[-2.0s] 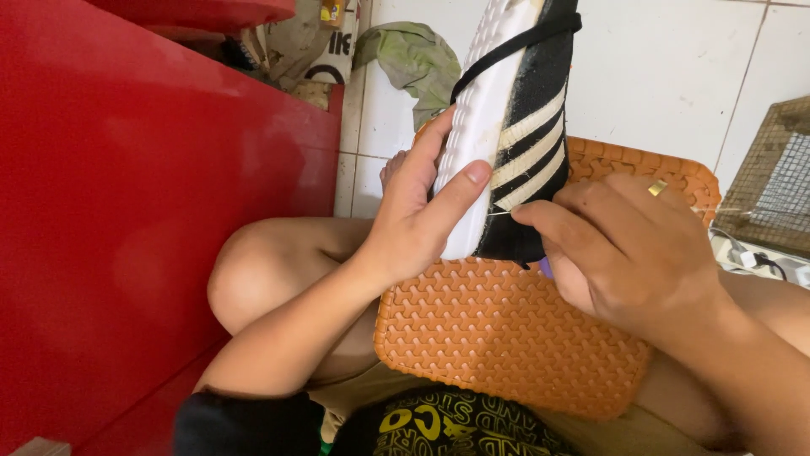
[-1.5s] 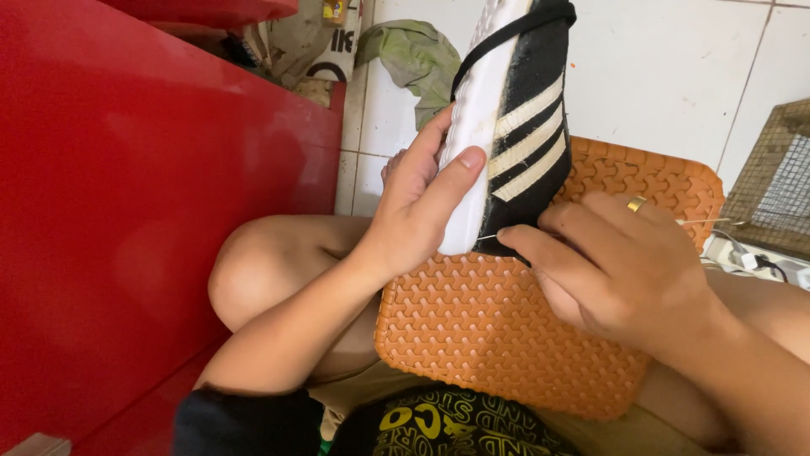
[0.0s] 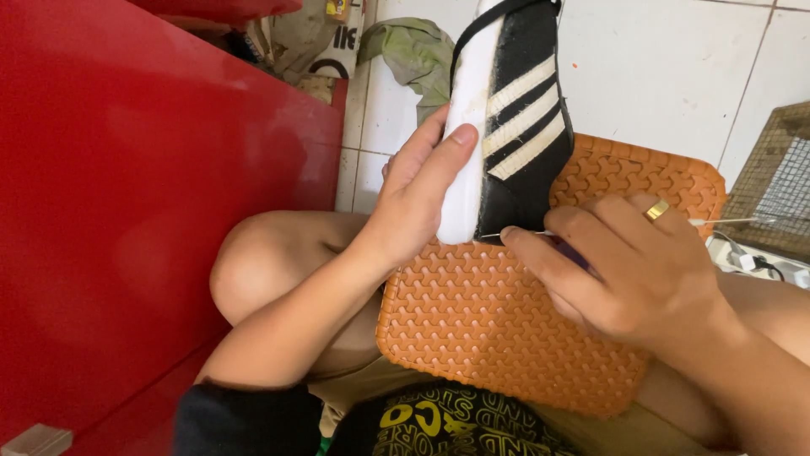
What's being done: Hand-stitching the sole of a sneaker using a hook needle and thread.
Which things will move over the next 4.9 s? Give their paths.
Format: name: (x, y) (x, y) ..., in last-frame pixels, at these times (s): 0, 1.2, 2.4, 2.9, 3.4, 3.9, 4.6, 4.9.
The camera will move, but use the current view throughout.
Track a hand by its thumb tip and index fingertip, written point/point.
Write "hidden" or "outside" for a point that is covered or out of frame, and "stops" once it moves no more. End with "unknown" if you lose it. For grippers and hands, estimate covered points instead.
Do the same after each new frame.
left hand: (466, 130)/(485, 100) (458, 122)/(489, 118) (454, 118)/(486, 118) (452, 117)/(486, 121) (452, 115)/(487, 113) (452, 116)/(486, 117) (451, 115)/(486, 114) (452, 115)/(487, 111)
right hand: (538, 240)/(514, 239) (525, 229)/(500, 238) (514, 228)/(504, 235) (520, 230)/(500, 236) (512, 225)/(503, 235) (515, 227)/(500, 235) (524, 230)/(498, 233) (511, 252)/(502, 238)

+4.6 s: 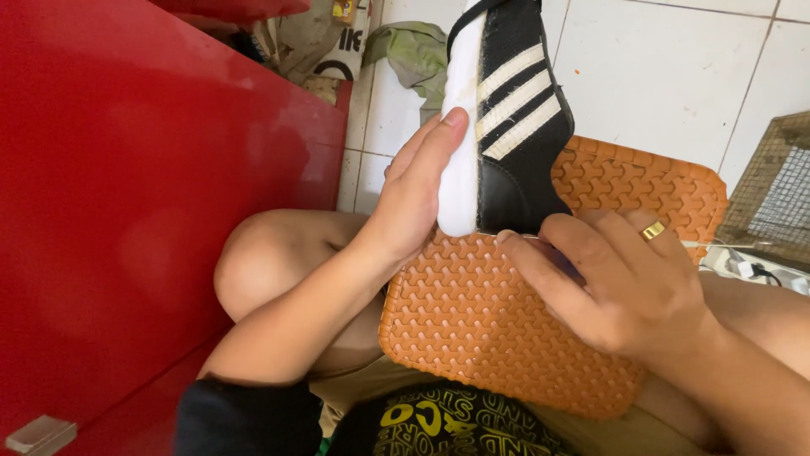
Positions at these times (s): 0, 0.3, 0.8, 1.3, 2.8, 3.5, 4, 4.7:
black sneaker with white stripes: (504, 105) (505, 106) (530, 133) (458, 174) (455, 206) stops
thin metal hook needle: (620, 241) (611, 236) (659, 201) (663, 235) (633, 243) (633, 241) (634, 242) (622, 244)
left hand: (459, 115)/(493, 114) (460, 115)/(494, 112) (491, 282)/(452, 59) (459, 285)/(444, 187) (463, 269)/(477, 204) (462, 269)/(479, 206) (462, 270)/(482, 207) (469, 274)/(485, 210)
right hand: (530, 229)/(504, 232) (515, 251)/(508, 237) (537, 240)/(586, 157) (604, 240)/(585, 234) (551, 262)/(525, 257) (558, 257)/(526, 251) (567, 249)/(526, 249) (568, 241)/(529, 235)

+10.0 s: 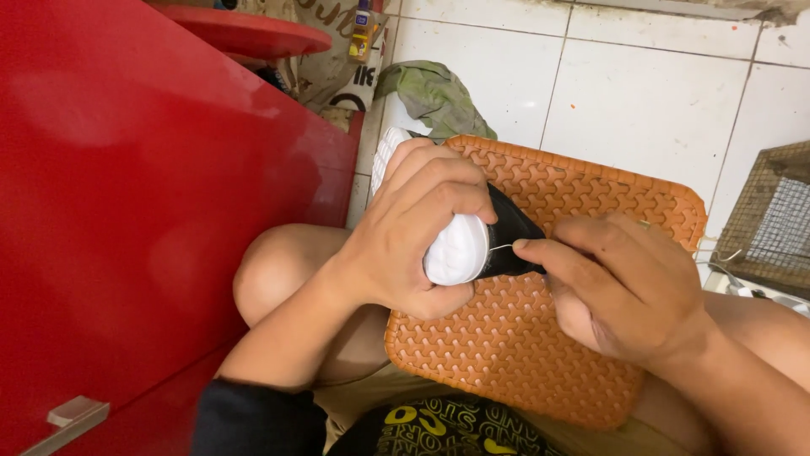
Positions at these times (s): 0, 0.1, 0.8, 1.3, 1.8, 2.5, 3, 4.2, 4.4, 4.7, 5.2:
thin metal hook needle: (610, 247) (610, 247) (611, 246) (611, 244) (615, 245) (609, 243) (601, 255) (605, 257) (602, 253) (635, 239) (608, 239)
right hand: (560, 252)/(523, 245) (561, 250)/(524, 246) (560, 253)/(526, 250) (565, 252)/(528, 242) (555, 266)/(523, 255) (561, 253)/(525, 247) (523, 262)/(524, 240) (547, 258)/(538, 248) (556, 252)/(536, 246) (568, 235)/(583, 232) (550, 247)/(542, 239)

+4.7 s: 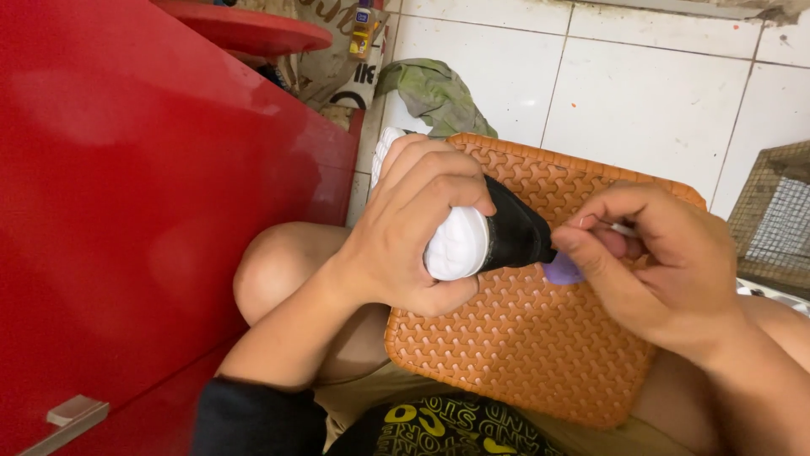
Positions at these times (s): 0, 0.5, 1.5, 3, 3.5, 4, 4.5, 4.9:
thin metal hook needle: (635, 237) (609, 237) (609, 237) (611, 236) (611, 234) (612, 234) (609, 236) (605, 242)
right hand: (568, 233)/(584, 230) (550, 245)/(542, 237) (556, 239)/(535, 235) (558, 237)/(532, 234) (562, 237)/(533, 234) (562, 235)/(532, 231) (559, 240)/(528, 238) (545, 251)/(524, 249)

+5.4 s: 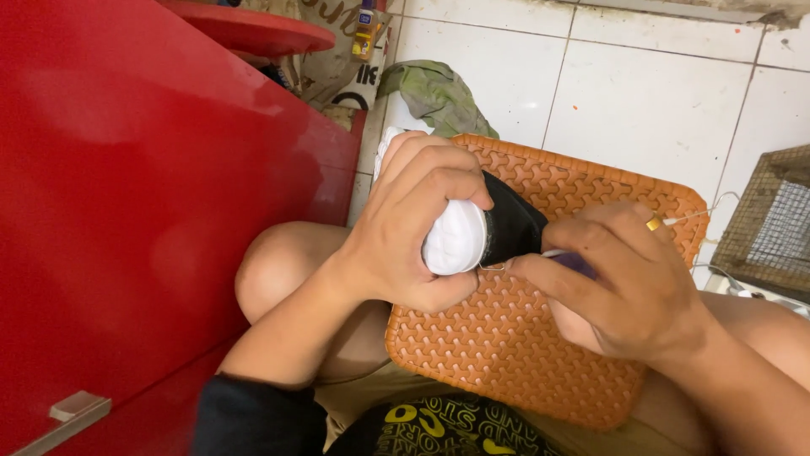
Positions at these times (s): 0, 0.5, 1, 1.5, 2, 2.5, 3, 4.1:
black sneaker with white stripes: (463, 205) (463, 206) (463, 208) (464, 207) (465, 208) (466, 208) (475, 204) (552, 193)
thin metal hook needle: (605, 239) (608, 238) (608, 236) (611, 234) (614, 232) (614, 233) (632, 225) (714, 318)
left hand: (469, 265)/(480, 204) (470, 266)/(481, 204) (471, 264)/(482, 205) (470, 265)/(481, 206) (471, 268)/(484, 208) (471, 266)/(483, 209) (482, 261)/(469, 206) (479, 282)/(514, 142)
right hand: (554, 272)/(523, 262) (557, 268)/(522, 257) (556, 273)/(521, 256) (561, 269)/(526, 254) (559, 256)/(526, 248) (551, 256)/(530, 246) (529, 259)/(558, 206) (611, 294)/(676, 327)

